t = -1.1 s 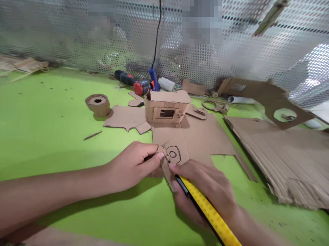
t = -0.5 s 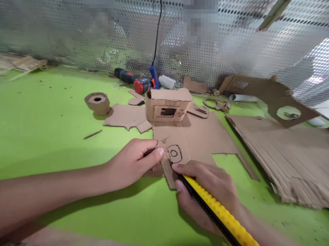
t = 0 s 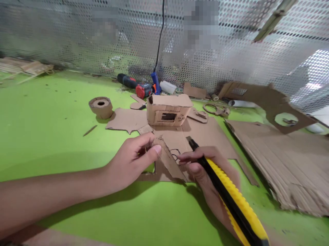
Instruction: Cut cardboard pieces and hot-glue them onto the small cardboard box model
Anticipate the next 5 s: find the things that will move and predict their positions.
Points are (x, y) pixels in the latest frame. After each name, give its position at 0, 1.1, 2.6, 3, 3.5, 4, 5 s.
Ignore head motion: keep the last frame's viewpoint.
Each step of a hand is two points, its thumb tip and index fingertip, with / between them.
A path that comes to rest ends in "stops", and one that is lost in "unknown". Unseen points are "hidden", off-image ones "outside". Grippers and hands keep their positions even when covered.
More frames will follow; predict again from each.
yellow and black utility knife: (229, 195) hidden (297, 214) (295, 221) (265, 212) (276, 218) (305, 233)
narrow cardboard strip: (169, 159) hidden (191, 140) (188, 140) (182, 144) (185, 152) (186, 154)
left hand: (162, 146)/(156, 157) (150, 124)/(152, 122) (173, 134)/(168, 130) (168, 138)/(171, 130) (188, 151)/(176, 150) (190, 161)/(179, 153) (180, 154)/(177, 151)

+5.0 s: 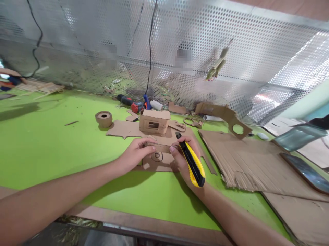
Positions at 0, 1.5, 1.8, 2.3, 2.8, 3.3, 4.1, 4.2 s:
yellow and black utility knife: (192, 161) (188, 153) (175, 153) (176, 151) stops
narrow cardboard strip: (162, 148) (162, 142) (159, 140) (155, 135) (156, 134) (155, 132) stops
smartphone: (306, 172) (306, 172) (306, 172) (268, 174) (227, 177) (181, 180) (180, 161) (182, 161)
left hand: (158, 148)/(157, 147) (156, 141)/(152, 146) (151, 137)/(148, 141) (147, 132)/(145, 137) (149, 132)/(146, 137) (148, 130)/(143, 135) (145, 131)/(142, 132) (145, 131)/(142, 132)
right hand: (171, 146)/(179, 143) (172, 145)/(175, 138) (181, 149)/(173, 138) unknown

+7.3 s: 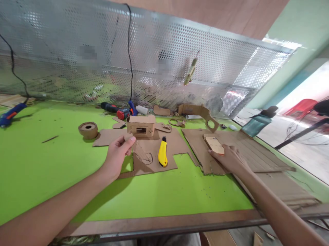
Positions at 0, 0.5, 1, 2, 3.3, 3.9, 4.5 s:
narrow cardboard strip: (140, 150) (139, 150) (139, 150) (148, 153) (155, 138) (151, 144) (151, 144)
left hand: (136, 137)/(131, 144) (137, 138)/(132, 144) (138, 139)/(134, 144) (144, 144)/(141, 147) (141, 144)/(143, 143) (140, 148)/(137, 132) (140, 150)/(141, 148)
right hand: (209, 149)/(221, 147) (210, 147)/(219, 143) (210, 147)/(220, 140) (150, 145)/(147, 150) (159, 145)/(160, 146) (156, 147)/(156, 150) (157, 149)/(154, 150)

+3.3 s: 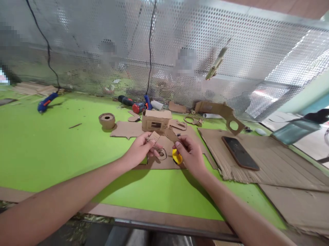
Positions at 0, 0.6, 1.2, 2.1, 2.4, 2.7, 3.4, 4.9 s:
yellow and black utility knife: (177, 154) (177, 154) (177, 154) (177, 154) (177, 154) (177, 154) (185, 149) (215, 147)
narrow cardboard strip: (171, 135) (167, 140) (166, 140) (166, 144) (168, 147) (165, 141) stops
left hand: (157, 140)/(158, 138) (155, 143)/(152, 127) (154, 145)/(156, 143) (163, 143)/(159, 145) (161, 146)/(158, 146) (156, 139)/(155, 142) (157, 136)/(154, 143) (158, 145)/(155, 143)
right hand: (175, 142)/(175, 144) (172, 144)/(171, 147) (172, 146)/(169, 147) (170, 149)/(165, 145) (178, 138)/(171, 142) (175, 141)/(175, 144) (183, 139)/(178, 131) (206, 131)/(199, 130)

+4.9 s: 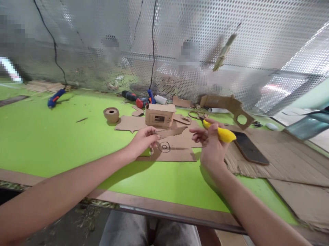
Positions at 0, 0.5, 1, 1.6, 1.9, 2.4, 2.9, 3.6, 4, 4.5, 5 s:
yellow and black utility knife: (220, 132) (214, 128) (211, 131) (198, 138) (195, 141) (192, 141) (187, 145) (179, 149) (173, 151) (173, 153) (175, 147)
narrow cardboard strip: (171, 132) (169, 130) (170, 140) (174, 161) (175, 163) (175, 169) (171, 170) (164, 171) stops
left hand: (162, 138)/(159, 136) (161, 136)/(158, 135) (163, 141)/(160, 136) (169, 159)/(168, 158) (168, 156)/(167, 157) (162, 165)/(158, 167) (159, 169)/(159, 166) stops
right hand: (212, 121)/(204, 122) (219, 119)/(203, 120) (199, 124)/(199, 132) (184, 137)/(193, 151) (178, 141)/(181, 148) (174, 145)/(176, 152) (172, 147)/(175, 156) (166, 152)/(171, 160) (163, 152)/(170, 162) (161, 155)/(169, 164) (165, 156)/(171, 168)

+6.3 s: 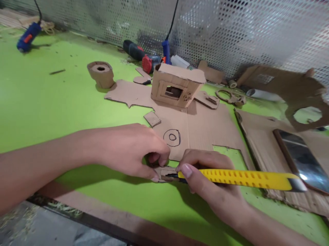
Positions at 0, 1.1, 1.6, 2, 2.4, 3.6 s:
yellow and black utility knife: (242, 178) (251, 178) (248, 180) (241, 181) (250, 181) (247, 181)
right hand: (178, 163)/(185, 184) (190, 161)/(200, 183) (184, 164)/(188, 181) (177, 165)/(182, 180) (191, 163)/(199, 183) (181, 165)/(187, 182)

